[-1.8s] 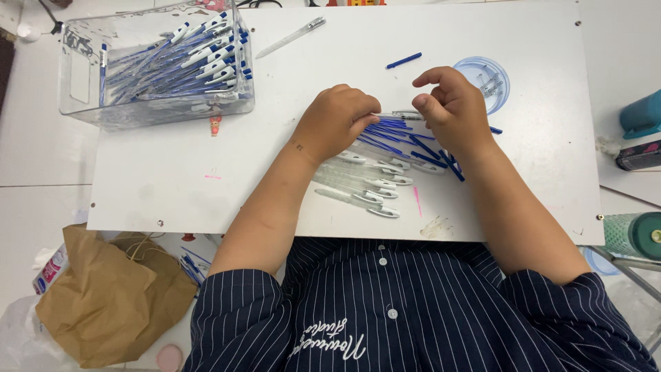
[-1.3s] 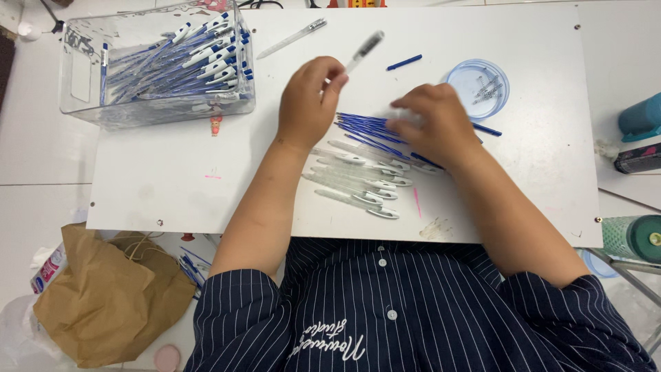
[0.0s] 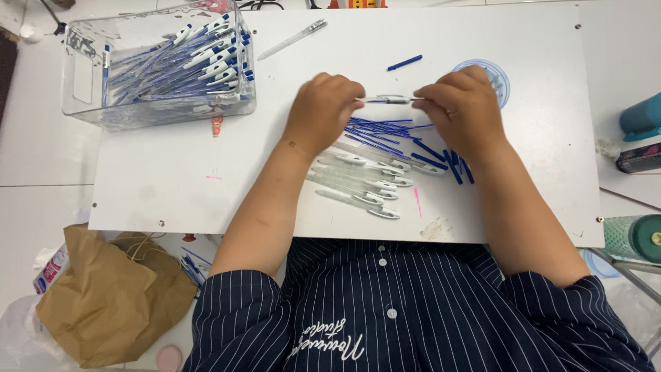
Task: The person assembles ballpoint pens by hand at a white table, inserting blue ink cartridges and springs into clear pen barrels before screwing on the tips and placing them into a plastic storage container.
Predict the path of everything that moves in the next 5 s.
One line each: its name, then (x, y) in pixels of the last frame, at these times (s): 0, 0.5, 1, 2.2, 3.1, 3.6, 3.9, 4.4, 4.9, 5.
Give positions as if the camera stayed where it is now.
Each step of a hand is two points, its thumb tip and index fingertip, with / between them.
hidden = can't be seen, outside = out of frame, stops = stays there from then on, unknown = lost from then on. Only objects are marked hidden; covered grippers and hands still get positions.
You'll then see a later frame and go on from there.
clear pen barrel with white clip: (370, 100) (300, 25) (340, 62) (376, 100) (376, 98) (373, 93) (243, 23) hidden hidden hidden
dark blue pen plunger: (429, 150) (429, 150) hidden (410, 100) (407, 98) (405, 92) hidden hidden hidden hidden
left hand: (360, 105)/(361, 100) (297, 54)/(296, 52) (327, 75)/(326, 75) (366, 101)/(373, 97) (365, 100)/(374, 96) (361, 94)/(369, 90) (227, 37)/(243, 21) (180, 52)/(183, 35) (236, 45)/(241, 27) (277, 40)/(292, 21)
right hand: (416, 99)/(417, 96) (431, 138)/(432, 136) (423, 146)/(423, 144) (428, 97)/(423, 96) (428, 97)/(425, 95) (431, 91)/(424, 95) (501, 58)/(499, 46) (493, 63)/(490, 62) (505, 59)/(504, 63) (492, 62)/(490, 65)

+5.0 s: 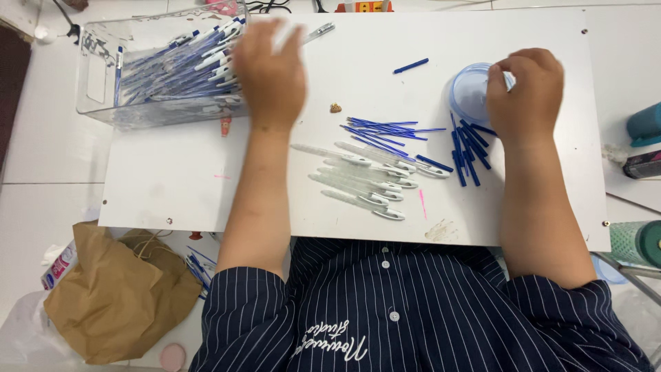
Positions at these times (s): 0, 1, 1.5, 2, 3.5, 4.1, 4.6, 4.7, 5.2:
clear pen barrel with white clip: (308, 38) (328, 70) (338, 74) (356, 79) (354, 83) (359, 85) (378, 98) stops
left hand: (286, 44)/(301, 25) (316, 79)/(315, 78) (324, 80)/(328, 79) (341, 86)/(345, 83) (339, 89)/(344, 85) (344, 92)/(349, 86) (362, 101)/(367, 100) stops
right hand: (498, 67)/(496, 69) (493, 86)/(498, 82) (494, 83)/(494, 83) (507, 67)/(500, 63) (486, 86)/(485, 75) (473, 82)/(466, 82) (431, 98)/(425, 98) (431, 96)/(427, 96) (420, 99)/(421, 93)

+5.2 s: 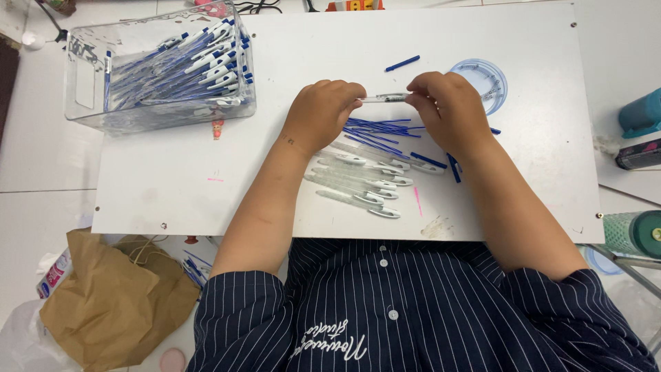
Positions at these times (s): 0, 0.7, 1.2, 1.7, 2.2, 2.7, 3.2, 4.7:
clear pen barrel with white clip: (371, 99) (337, 66) (349, 85) (351, 86) (346, 89) (347, 88) (344, 85) (350, 82)
thin blue ink refill: hidden hidden hidden hidden hidden (388, 102) (416, 82) (367, 77)
dark blue pen plunger: (403, 63) (402, 65) (408, 82) (415, 81) (410, 118) (410, 118) (410, 118) (419, 111)
left hand: (356, 102)/(360, 101) (324, 78)/(327, 75) (340, 91)/(341, 89) (339, 91)/(341, 89) (337, 95)/(337, 93) (337, 94)/(337, 92) (333, 91)/(334, 90) (339, 90)/(338, 88)
right hand: (412, 96)/(412, 90) (411, 83)/(412, 55) (422, 82)/(419, 83) (436, 80)/(428, 83) (397, 124)/(391, 115) (419, 103)/(419, 102) (454, 82)/(447, 88) (426, 110)/(425, 113)

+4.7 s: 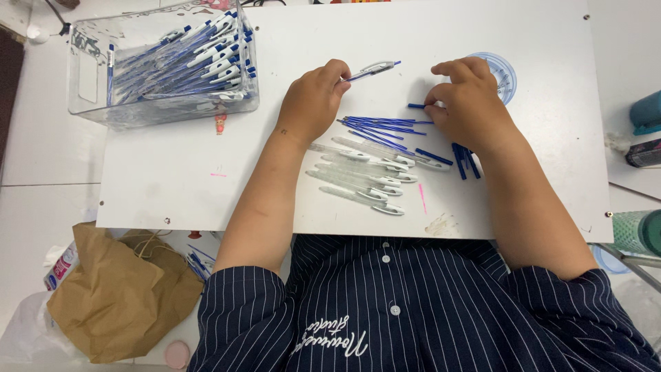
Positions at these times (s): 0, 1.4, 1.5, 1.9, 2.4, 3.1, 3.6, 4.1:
clear pen barrel with white clip: (354, 76) (364, 86) (367, 88) (372, 90) (376, 88) (381, 91) (358, 76) (360, 79)
dark blue pen plunger: (424, 106) (421, 82) (419, 83) (415, 89) (422, 86) (413, 87) (387, 66) (390, 69)
left hand: (343, 84)/(342, 82) (353, 91)/(354, 86) (354, 93)/(355, 88) (358, 95)/(359, 91) (365, 94)/(366, 90) (366, 97)/(368, 92) (342, 86)/(340, 81) (342, 88)/(341, 85)
right hand: (431, 106)/(430, 109) (436, 80)/(432, 84) (434, 82)/(431, 84) (427, 90)/(423, 91) (420, 93)/(430, 74) (432, 87)/(424, 93) (465, 105)/(468, 115) (445, 143)/(447, 148)

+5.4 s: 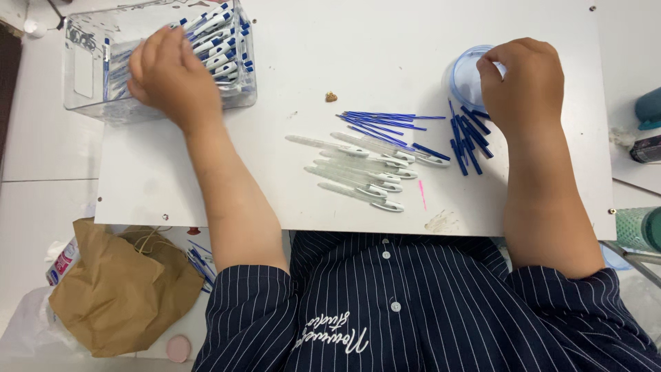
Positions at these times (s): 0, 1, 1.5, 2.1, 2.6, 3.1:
clear pen barrel with white clip: (328, 146) (338, 141) (333, 139) (329, 109) (348, 96) (368, 99)
left hand: (183, 44)/(186, 31) (333, 145)/(336, 145) (323, 140)/(333, 139) (321, 111)/(329, 109) (339, 98)/(347, 98) (353, 101)/(369, 99)
right hand: (489, 60)/(485, 62) (486, 74)/(491, 72) (487, 74)/(483, 72) (502, 52)/(492, 52) (470, 63)/(464, 60) (421, 97)/(416, 96)

